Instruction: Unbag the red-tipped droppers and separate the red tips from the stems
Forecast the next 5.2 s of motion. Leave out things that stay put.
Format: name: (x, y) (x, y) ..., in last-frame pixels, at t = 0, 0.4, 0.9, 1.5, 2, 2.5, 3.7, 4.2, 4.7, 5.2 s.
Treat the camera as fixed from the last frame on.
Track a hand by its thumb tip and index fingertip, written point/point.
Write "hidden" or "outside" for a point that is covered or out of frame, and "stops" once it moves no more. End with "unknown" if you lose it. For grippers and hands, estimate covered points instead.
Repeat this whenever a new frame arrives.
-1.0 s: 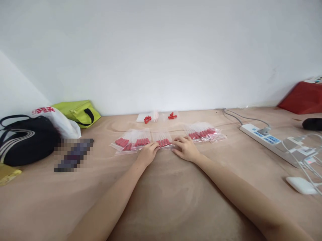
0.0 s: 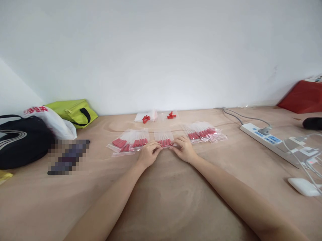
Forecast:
clear zip bag: (164, 140) (164, 140) (163, 140) (163, 140) (162, 141) (168, 148) (163, 151) stops
bunch of red-tipped droppers: hidden hidden hidden hidden hidden hidden hidden hidden (172, 148) (185, 140)
left hand: (161, 148)/(162, 150) (163, 149)/(163, 151) (162, 149)/(161, 150) (165, 147)/(168, 150) (162, 144)/(163, 147) (165, 150)/(166, 142) (157, 156)/(157, 152) stops
right hand: (171, 147)/(171, 146) (168, 149)/(168, 149) (168, 149)/(165, 149) (170, 147)/(165, 150) (166, 149)/(165, 151) (180, 156)/(179, 157) (173, 157)/(172, 149) (172, 158)/(173, 152) (174, 153)/(173, 149) (188, 138)/(189, 135)

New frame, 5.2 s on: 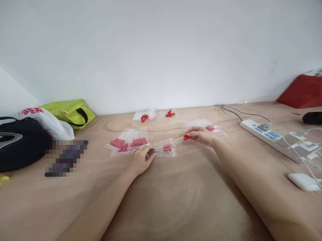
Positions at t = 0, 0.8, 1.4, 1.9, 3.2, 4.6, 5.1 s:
clear zip bag: (163, 149) (163, 148) (161, 147) (160, 152) (162, 154) (153, 153) (128, 138)
bunch of red-tipped droppers: (184, 139) (176, 137) (176, 137) (181, 134) stops
small bunch of red-tipped droppers: (165, 149) (165, 149) (165, 149) (163, 155) (185, 128) (174, 135) (174, 135)
left hand: (155, 153)/(155, 150) (155, 153)/(155, 151) (153, 153)/(155, 150) (156, 156)/(156, 154) (163, 167)/(167, 153) (147, 145)/(144, 137) (123, 136)/(121, 131)
right hand: (186, 136)/(187, 133) (177, 143)/(176, 140) (177, 143)/(174, 142) (168, 160)/(168, 152) (187, 131)/(184, 128) (168, 150)/(168, 146) (168, 152)/(168, 150)

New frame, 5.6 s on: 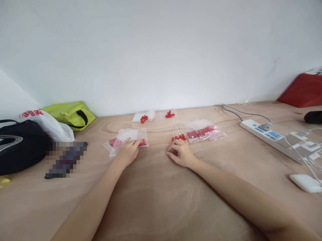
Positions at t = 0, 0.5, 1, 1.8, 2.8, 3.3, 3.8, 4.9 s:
clear zip bag: (141, 139) (157, 144) (157, 145) (157, 145) (158, 144) (158, 143) (158, 142) (168, 160)
left hand: (136, 147)/(141, 144) (162, 158)/(164, 158) (159, 156)/(160, 159) (160, 158)/(158, 158) (162, 155)/(161, 157) (163, 154)/(164, 157) (162, 155)/(165, 154) (159, 157)/(162, 149)
right hand: (168, 154)/(169, 153) (167, 154)/(166, 156) (166, 155)/(166, 156) (167, 154)/(166, 155) (166, 154)/(168, 156) (166, 154)/(166, 158) (166, 152)/(164, 154) (179, 158)/(181, 161)

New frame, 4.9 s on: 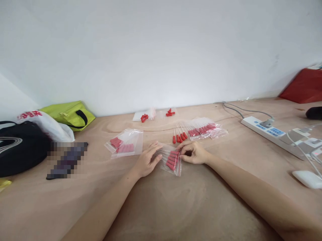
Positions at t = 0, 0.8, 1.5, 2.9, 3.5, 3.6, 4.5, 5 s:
bunch of red-tipped droppers: hidden hidden hidden (175, 129) (168, 136) (167, 137) (171, 136) (171, 136)
pair of red-tipped droppers: hidden hidden hidden (169, 158) (169, 158) (169, 158) (169, 158) (179, 153)
left hand: (160, 156)/(163, 148) (161, 165)/(161, 156) (160, 163)/(160, 156) (161, 168)/(164, 157) stops
right hand: (181, 157)/(182, 159) (179, 167)/(173, 151) (175, 165)/(174, 158) (174, 132)/(175, 129) (168, 142)/(167, 140) (168, 142)/(167, 139) (173, 164)/(173, 157) (182, 156)/(184, 152)

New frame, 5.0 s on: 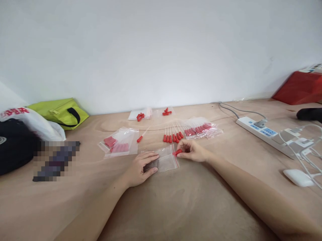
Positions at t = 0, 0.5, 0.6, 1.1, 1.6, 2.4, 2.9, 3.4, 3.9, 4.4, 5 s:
clear zip bag: (162, 160) (160, 160) (160, 160) (160, 160) (160, 160) (146, 156) (128, 141) stops
clear zip bag: (112, 141) (112, 141) (112, 141) (112, 141) (112, 141) (112, 141) (113, 141) (110, 140) (133, 135) (163, 171) (166, 164)
pair of red-tipped droppers: (175, 153) (180, 123) (172, 126) (159, 136) (162, 136) stops
single red-tipped dropper: (141, 137) (141, 137) (143, 136) (148, 136) (156, 137) stops
left hand: (157, 168)/(160, 157) (141, 142)/(143, 140) (141, 140)/(144, 138) (147, 138)/(149, 135) (157, 138)/(157, 139) (142, 141)/(142, 144) (112, 136)/(99, 137) (115, 140)/(103, 143) (133, 142)/(135, 140) (172, 199)/(177, 170) (171, 170)/(165, 154)
right hand: (177, 157)/(179, 152) (186, 124)/(187, 122) (175, 128)/(176, 126) (159, 140)/(157, 140) (175, 144)/(178, 146) (174, 150)/(175, 149) (174, 150)/(175, 151) (174, 151)/(175, 151) (174, 151)/(174, 150) (177, 156)/(176, 155) (175, 165)/(177, 167)

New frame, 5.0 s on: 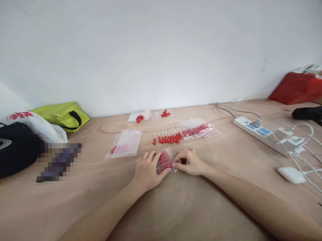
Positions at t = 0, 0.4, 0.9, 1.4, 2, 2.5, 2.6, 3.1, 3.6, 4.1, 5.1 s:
left hand: (170, 169)/(164, 154) (165, 158)/(171, 152) (167, 158)/(171, 160) (166, 158)/(172, 158) (166, 157)/(169, 161) (170, 163)/(170, 165) (170, 164)/(168, 167) (166, 160)/(170, 158) (157, 173)/(161, 159) (156, 172)/(159, 158) (157, 169)/(159, 158)
right hand: (173, 165)/(175, 166) (170, 160)/(174, 164) (175, 162)/(171, 163) (174, 163)/(172, 165) (174, 163)/(173, 165) (174, 162)/(177, 167) (174, 162)/(177, 167) (177, 165)/(176, 167) (171, 163)/(168, 161) (171, 171)/(168, 154) (168, 173)/(168, 159)

